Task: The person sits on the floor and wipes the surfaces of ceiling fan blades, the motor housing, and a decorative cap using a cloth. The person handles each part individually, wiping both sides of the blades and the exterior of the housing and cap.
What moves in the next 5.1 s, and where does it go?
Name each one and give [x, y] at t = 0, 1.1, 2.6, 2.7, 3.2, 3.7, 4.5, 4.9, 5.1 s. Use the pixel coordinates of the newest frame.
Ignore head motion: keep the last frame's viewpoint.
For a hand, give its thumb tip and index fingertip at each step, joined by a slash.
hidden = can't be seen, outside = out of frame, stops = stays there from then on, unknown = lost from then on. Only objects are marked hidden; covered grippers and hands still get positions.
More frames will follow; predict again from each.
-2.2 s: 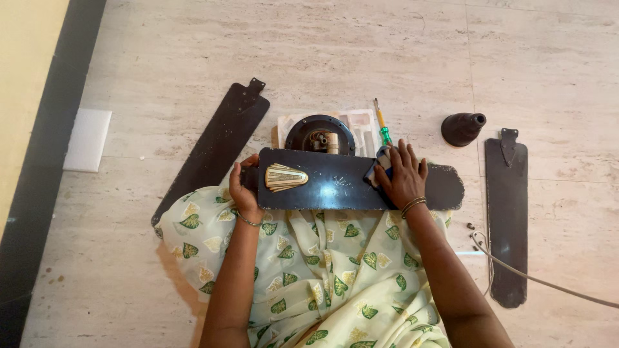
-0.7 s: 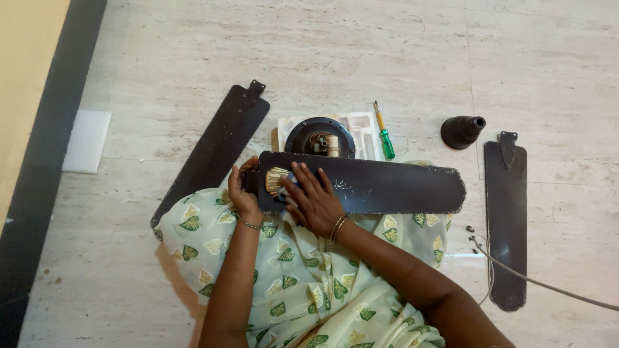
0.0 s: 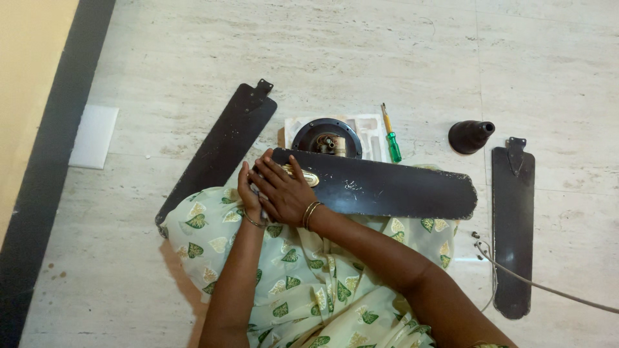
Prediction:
dark fan blade with gold ornament: [369, 188] [377, 189] [386, 187] [386, 185] [391, 186] [390, 189] [388, 179] [366, 177] [343, 180]
blue and beige cloth: [263, 184] [278, 195] [407, 174] [417, 173] [438, 171] [442, 169] [439, 169] [422, 168] [400, 168]
left hand: [243, 164]/[268, 151] [245, 163]/[276, 162] [278, 164]/[279, 157] [280, 165]/[279, 156] [295, 173]/[297, 166] [302, 178]/[307, 186] [325, 209]/[320, 182] [318, 204]/[315, 189] [316, 202]/[311, 186]
right hand: [261, 198]/[252, 173] [276, 202]/[272, 172] [401, 175]/[420, 154] [413, 173]/[433, 157] [435, 168]/[457, 157] [439, 167]/[457, 158] [434, 167]/[453, 161] [418, 166]/[437, 161] [397, 167]/[415, 161]

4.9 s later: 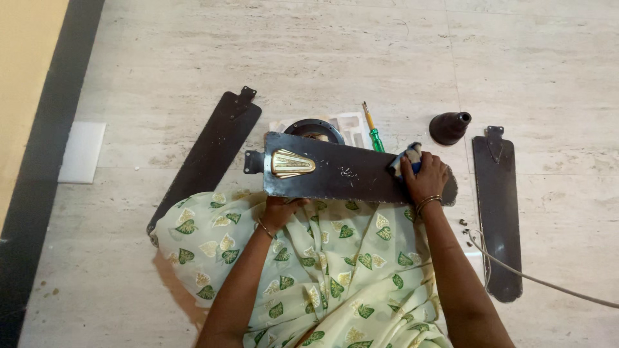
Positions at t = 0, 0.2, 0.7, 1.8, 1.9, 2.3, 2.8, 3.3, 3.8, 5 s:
dark fan blade with gold ornament: [353, 174] [331, 178] [298, 183] [224, 190] [181, 195] [137, 148] [204, 146] [211, 169] [207, 165] [204, 155]
blue and beige cloth: [407, 161] [386, 163] [353, 167] [348, 186] [345, 188] [338, 191] [336, 190] [334, 191] [337, 192] [435, 163]
left hand: [308, 203]/[304, 189] [306, 201]/[301, 186] [296, 194]/[286, 177] [271, 186]/[239, 154] [249, 177]/[205, 146] [227, 153]/[135, 127] [232, 164]/[194, 116] [237, 179]/[207, 136] [236, 175]/[204, 135] [245, 162]/[219, 139]
right hand: [402, 160]/[421, 154] [381, 162]/[399, 155] [350, 168]/[368, 156] [344, 185]/[351, 177] [343, 191]/[350, 177] [339, 198]/[342, 179] [334, 197]/[340, 180] [333, 198]/[338, 181] [334, 199]/[340, 182] [430, 160]/[443, 148]

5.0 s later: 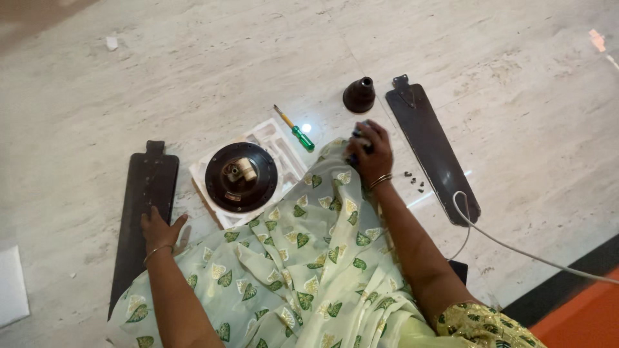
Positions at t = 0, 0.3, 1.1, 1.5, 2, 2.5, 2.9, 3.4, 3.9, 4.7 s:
dark fan blade with gold ornament: [432, 152] [430, 144] [428, 147] [437, 138] [442, 121] [296, 201] [269, 223] [268, 209] [280, 199] [283, 205]
blue and beige cloth: [360, 143] [473, 168] [448, 200] [458, 190] [474, 175] [400, 194] [377, 172] [375, 136] [269, 186] [197, 243]
left hand: [188, 217]/[151, 207] [187, 212]/[154, 203] [186, 211]/[154, 200] [186, 211]/[155, 200] [183, 206]/[155, 194] [146, 217]/[171, 198] [131, 248]/[153, 227] [138, 266]/[158, 241] [163, 246]/[182, 230] [162, 246]/[189, 211]
right hand: [354, 142]/[360, 128] [450, 169]/[455, 165] [436, 210]/[456, 200] [460, 189]/[466, 194] [481, 159]/[481, 162] [388, 188]/[382, 185] [369, 175]/[364, 162] [367, 138]/[382, 110] [267, 197]/[263, 165] [203, 273]/[195, 259]

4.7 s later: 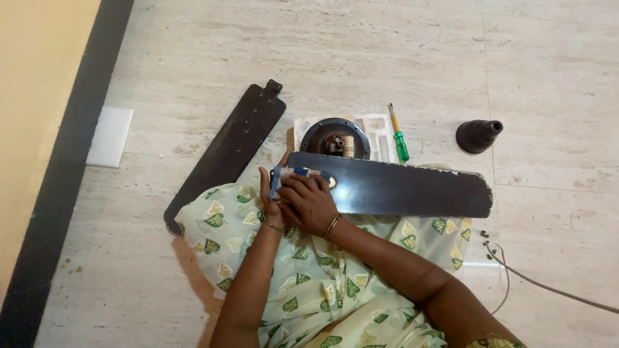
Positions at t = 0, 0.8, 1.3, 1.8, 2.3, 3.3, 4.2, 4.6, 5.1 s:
blue and beige cloth: [290, 180] [291, 177] [313, 182] [336, 181] [371, 177] [458, 176] [462, 177] [431, 176] [375, 178]
right hand: [282, 207]/[281, 192] [279, 195]/[270, 170] [309, 178]/[309, 152] [331, 183]/[337, 155] [368, 177]/[378, 151] [457, 171]/[474, 155] [459, 177]/[479, 161] [428, 176]/[445, 156] [369, 182]/[383, 155]

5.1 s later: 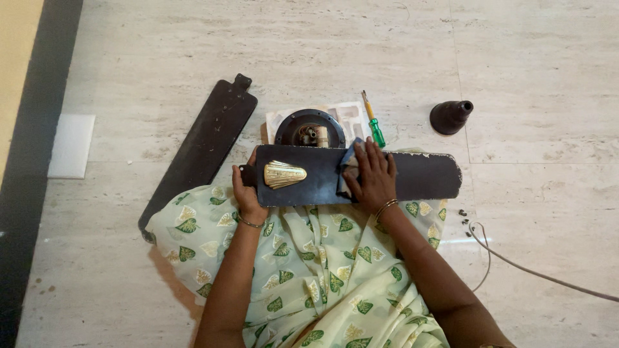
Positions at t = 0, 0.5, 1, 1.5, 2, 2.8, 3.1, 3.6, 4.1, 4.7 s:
dark fan blade with gold ornament: [352, 175] [354, 173] [358, 167] [359, 192] [362, 196] [364, 195] [363, 195] [367, 192] stops
blue and beige cloth: [351, 168] [304, 175] [332, 156] [332, 215] [301, 201] [268, 201] [257, 209] [266, 193] [282, 190] [327, 181]
left hand: [234, 165]/[258, 149] [236, 164]/[260, 148] [232, 166]/[267, 151] [238, 168]/[257, 150] [235, 166]/[271, 148] [246, 169]/[270, 144] [246, 168]/[272, 145] [249, 164]/[271, 143] [252, 167]/[274, 147] [251, 167]/[278, 166]
right hand: [346, 173]/[357, 145] [298, 186]/[301, 153] [325, 157]/[340, 138] [330, 231]/[328, 207] [301, 220]/[304, 182] [265, 204]/[261, 176] [259, 215]/[246, 188] [263, 190]/[259, 159] [278, 184]/[279, 154] [325, 176]/[331, 150]

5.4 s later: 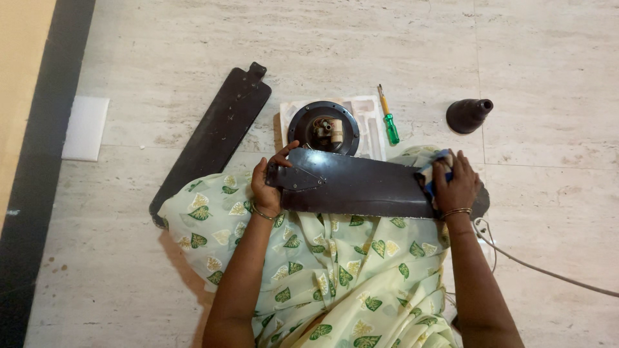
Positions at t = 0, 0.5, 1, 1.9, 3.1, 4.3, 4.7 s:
blue and beige cloth: [436, 174] [466, 175] [466, 176] [459, 174] [326, 184] [296, 188] [286, 195]
left hand: [263, 158]/[286, 167] [255, 155]/[277, 171] [255, 156]/[277, 170] [257, 161]/[270, 165] [251, 158]/[276, 150] [248, 157]/[280, 150] [247, 158]/[283, 149]
right hand: [436, 166]/[450, 152] [468, 168]/[487, 163] [466, 168]/[486, 163] [456, 169]/[472, 164] [324, 182]/[330, 155] [293, 191]/[295, 159] [282, 207]/[277, 179]

